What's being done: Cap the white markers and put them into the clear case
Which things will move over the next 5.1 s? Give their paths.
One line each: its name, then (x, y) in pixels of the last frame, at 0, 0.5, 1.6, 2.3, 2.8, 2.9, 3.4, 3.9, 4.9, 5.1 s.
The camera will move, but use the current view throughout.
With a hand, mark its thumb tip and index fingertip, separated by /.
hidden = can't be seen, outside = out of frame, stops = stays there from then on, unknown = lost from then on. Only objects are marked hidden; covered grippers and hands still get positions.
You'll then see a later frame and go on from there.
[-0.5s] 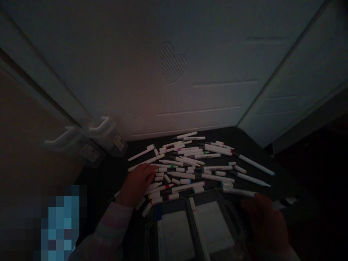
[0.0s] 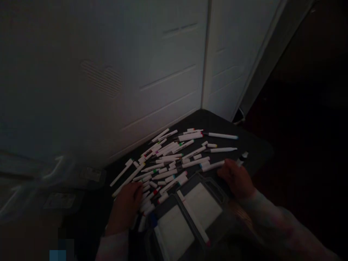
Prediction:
white marker cap: hidden hidden hidden hidden hidden hidden hidden hidden (149, 172) (156, 178)
left hand: (142, 188)/(143, 186) (138, 187)/(139, 183) (169, 177)/(170, 178) (163, 177)/(165, 175) (163, 181)/(164, 180) (163, 181)/(164, 181) (164, 182)/(165, 182) (163, 179)/(165, 177) (150, 174)/(148, 171) (159, 178)/(161, 173)
right hand: (225, 159)/(230, 174) (223, 157)/(225, 168) (220, 159)/(232, 172) (223, 158)/(235, 172) (224, 157)/(237, 171) (225, 157)/(238, 171) (226, 157)/(237, 171) (225, 157)/(235, 170) stops

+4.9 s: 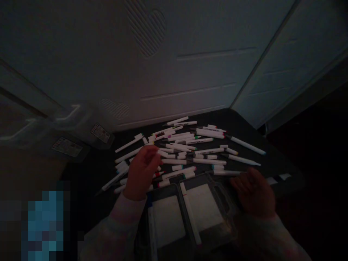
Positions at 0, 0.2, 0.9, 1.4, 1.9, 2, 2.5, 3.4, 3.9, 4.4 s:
white marker cap: (160, 153) (164, 161) hidden hidden hidden hidden hidden hidden hidden hidden
left hand: (161, 155)/(158, 151) (167, 162)/(170, 158) (173, 164)/(174, 164) (177, 157)/(176, 161) (180, 154)/(178, 157) (181, 153)/(181, 153) (190, 156)/(193, 153) (183, 151)/(179, 153) (182, 152)/(180, 153) (185, 148)/(182, 146)

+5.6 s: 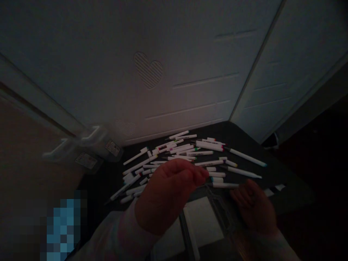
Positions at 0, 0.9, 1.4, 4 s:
left hand: (186, 161)/(195, 177) (121, 197)/(122, 198) (121, 216)/(122, 215) (128, 208)/(131, 200)
right hand: (246, 179)/(253, 198) (245, 177)/(243, 180) (245, 179)/(236, 173) (229, 184)/(227, 183)

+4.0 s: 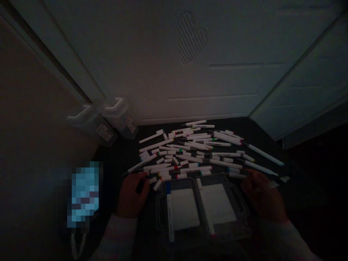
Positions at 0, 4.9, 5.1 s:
left hand: (147, 181)/(148, 175) (167, 162)/(170, 161) (169, 160)/(171, 159)

